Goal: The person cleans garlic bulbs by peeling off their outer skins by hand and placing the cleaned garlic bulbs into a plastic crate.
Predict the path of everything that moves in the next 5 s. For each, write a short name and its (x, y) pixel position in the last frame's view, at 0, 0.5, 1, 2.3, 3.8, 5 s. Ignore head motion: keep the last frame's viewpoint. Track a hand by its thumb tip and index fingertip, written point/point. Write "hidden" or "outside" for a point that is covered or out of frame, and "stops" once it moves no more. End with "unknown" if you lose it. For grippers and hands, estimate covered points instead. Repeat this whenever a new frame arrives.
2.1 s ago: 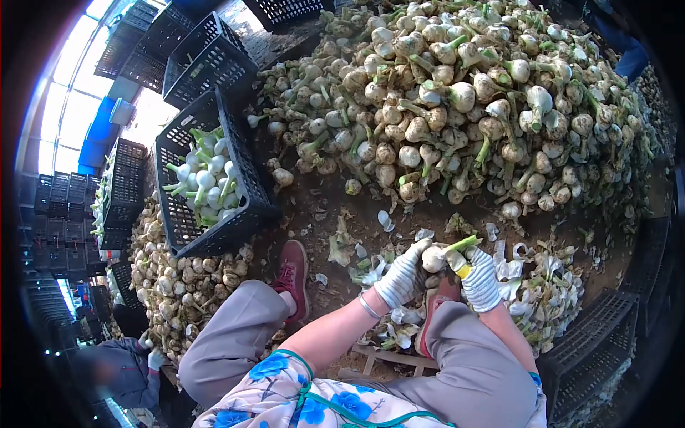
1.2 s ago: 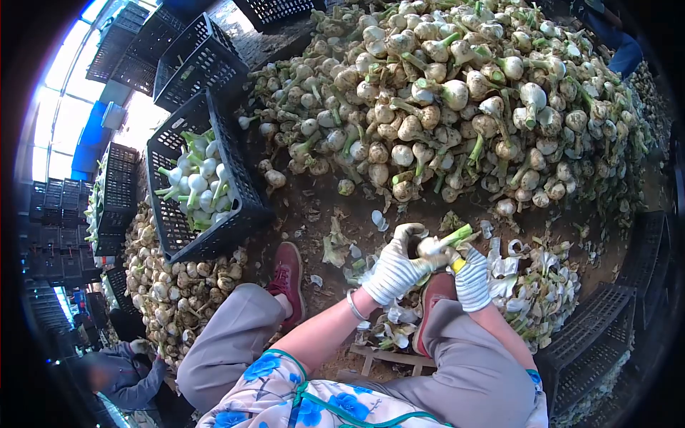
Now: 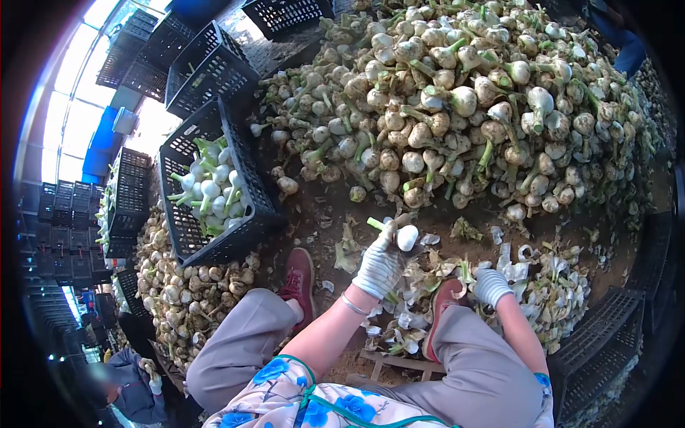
small knife with yellow band: (469, 279) (480, 280) hidden (461, 266) (462, 270) hidden
small garlic bulb with green stem: (407, 236) (184, 73) hidden hidden hidden hidden
garlic bulb with green stem: (516, 213) (516, 213) (516, 213) (435, 259) (416, 248) (380, 245)
left hand: (393, 224)/(409, 219) (182, 110)/(209, 99) (403, 221)/(410, 219) (430, 252)/(439, 243) (413, 239)/(411, 227) (367, 224)/(379, 224)
right hand: (476, 280)/(480, 276) (481, 274)/(491, 265) (521, 237)/(533, 228) (456, 259)/(457, 251) (454, 264)/(463, 249) (452, 280)/(454, 275)

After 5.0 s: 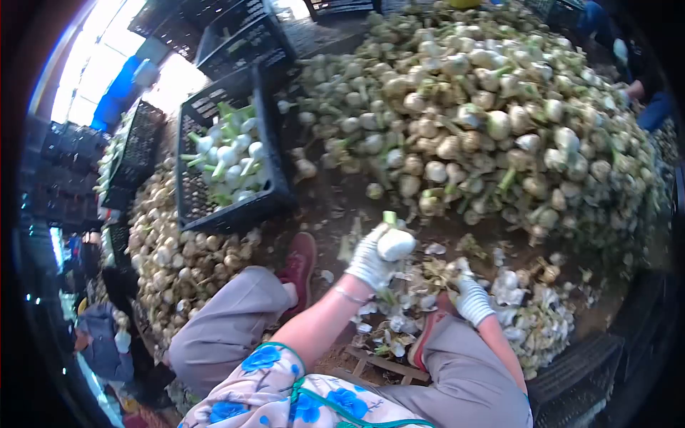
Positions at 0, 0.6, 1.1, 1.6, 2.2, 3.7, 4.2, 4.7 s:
small knife with yellow band: hidden hidden (478, 284) (468, 287) (460, 285) (456, 283) (456, 278) (456, 274)
garlic bulb with short green stem: hidden hidden (443, 266) (450, 275) (455, 266) (426, 276) (418, 276) (424, 262)
left hand: (387, 221)/(398, 223) (382, 222)/(391, 224) (445, 268)/(450, 254) (442, 269)/(454, 259) (460, 281)/(468, 275) (440, 282)/(439, 262) (427, 280)/(433, 262) (426, 258)/(434, 248)
right hand: (453, 291)/(455, 286) (524, 270)/(526, 266) (470, 267)/(466, 260) (458, 279)/(457, 270) (457, 283)/(454, 275) (454, 276)/(446, 266) (482, 269)/(484, 262) (449, 264)/(445, 260)

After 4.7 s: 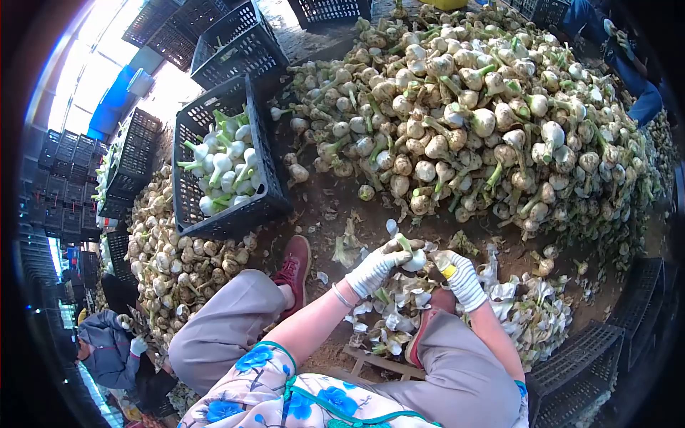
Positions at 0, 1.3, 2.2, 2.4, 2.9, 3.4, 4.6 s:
small knife with yellow band: (446, 270) (410, 306) (536, 275) (535, 279) (529, 297) (500, 356) (329, 385)
garlic bulb with short green stem: (413, 258) (389, 238) hidden hidden hidden hidden hidden
large garlic bulb with green stem: hidden hidden hidden hidden hidden (415, 312) (290, 312)
left hand: (415, 254)/(423, 244) (386, 228)/(396, 226) (351, 187)/(355, 193) (385, 236)/(394, 241) (402, 239)/(406, 240) (405, 347)/(402, 288) (225, 377)/(226, 311)
right hand: (439, 260)/(436, 256) (405, 306)/(406, 302) (540, 273)/(545, 272) (570, 275)/(578, 270) (584, 281)/(592, 281) (469, 335)/(438, 308) (292, 370)/(292, 345)

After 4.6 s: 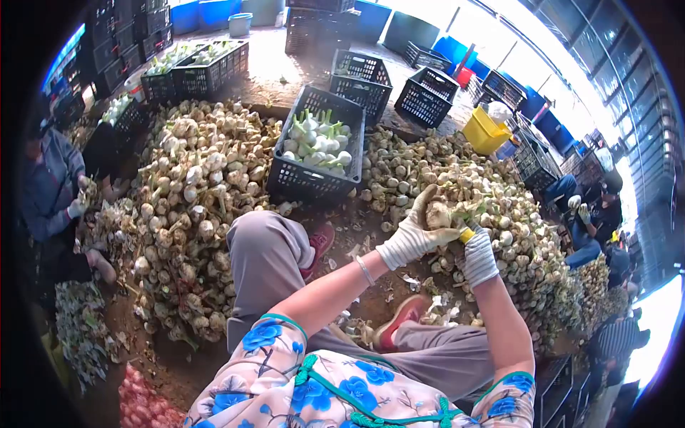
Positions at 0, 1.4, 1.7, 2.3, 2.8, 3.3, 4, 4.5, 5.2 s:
small knife with yellow band: (466, 234) (416, 249) (411, 249) (402, 263) hidden hidden (422, 254) stops
large garlic bulb with green stem: (439, 216) (384, 248) (381, 256) (370, 244) (325, 133) (327, 142) stops
large round garlic bulb: hidden (423, 243) (423, 243) (423, 243) (417, 250) (410, 256) (403, 250) (400, 257) (400, 240)
left hand: (442, 211)/(442, 194) (405, 229)/(399, 226) (403, 230)/(399, 231) (385, 217)/(389, 222) (356, 168)/(367, 171) (387, 232)/(385, 241) (402, 236)/(408, 243) (403, 235)/(408, 244) (405, 235)/(404, 234)
right hand: (459, 222)/(455, 218) (411, 239)/(411, 234) (408, 247)/(411, 243) (398, 260)/(393, 258) (418, 251)/(423, 239) (411, 259)/(413, 249) (418, 245)/(414, 242) (411, 257)/(409, 251) (418, 243)/(412, 238)

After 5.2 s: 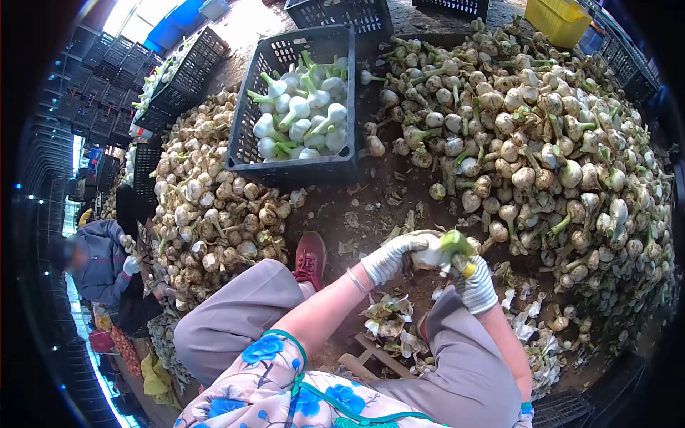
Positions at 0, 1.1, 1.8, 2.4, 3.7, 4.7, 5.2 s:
small knife with yellow band: (467, 267) (446, 270) (455, 261) (452, 259) hidden (470, 263) (467, 265)
large round garlic bulb: (427, 253) (423, 251) (410, 214) (419, 243) (266, 102) stops
garlic bulb with long green stem: (499, 231) (499, 231) (499, 231) (499, 231) hidden (446, 260) (437, 245)
left hand: (432, 247)/(442, 231) (422, 239)/(417, 222) (395, 199)/(406, 203) (418, 218)/(410, 230) (356, 186)/(368, 192) (436, 227)/(453, 235) (446, 247)/(444, 219)
right hand: (461, 255)/(453, 240) (437, 262)/(435, 251) (453, 259)/(457, 252) (446, 250)/(446, 232) (498, 245)/(498, 226) (460, 250)/(458, 241) (461, 251)/(459, 239)

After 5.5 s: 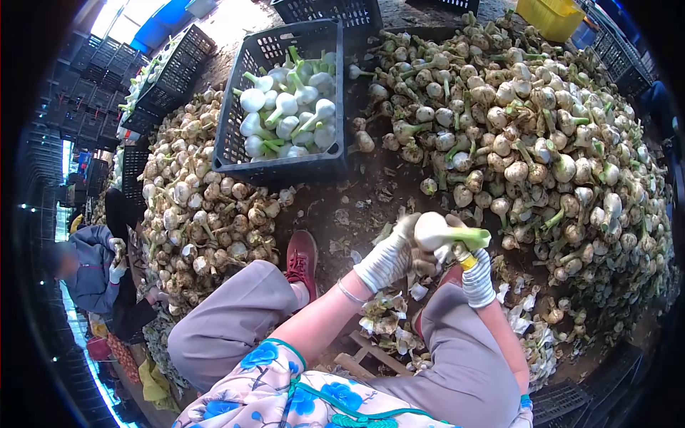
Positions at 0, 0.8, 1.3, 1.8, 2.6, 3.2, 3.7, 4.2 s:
small knife with yellow band: (466, 259) (447, 262) (459, 263) (421, 293) (438, 275) (452, 259) stops
garlic bulb with long green stem: (431, 230) (411, 229) (403, 237) (392, 232) (266, 122) stops
small garlic bulb with green stem: (464, 241) (464, 241) (464, 241) (464, 241) (462, 240) (428, 254) (429, 252) (427, 231)
left hand: (412, 219)/(433, 217) (405, 222)/(410, 210) (395, 209)/(412, 213) (381, 197)/(401, 204) (383, 200)/(386, 195) (421, 227)/(439, 230) (428, 231)/(442, 238) (434, 245)/(426, 218)
right hand: (456, 245)/(455, 226) (443, 248)/(438, 242) (444, 257)/(449, 222) (416, 292)/(419, 276) (467, 241)/(467, 226) (446, 247)/(443, 239) (452, 246)/(450, 236) (447, 245)/(446, 235)

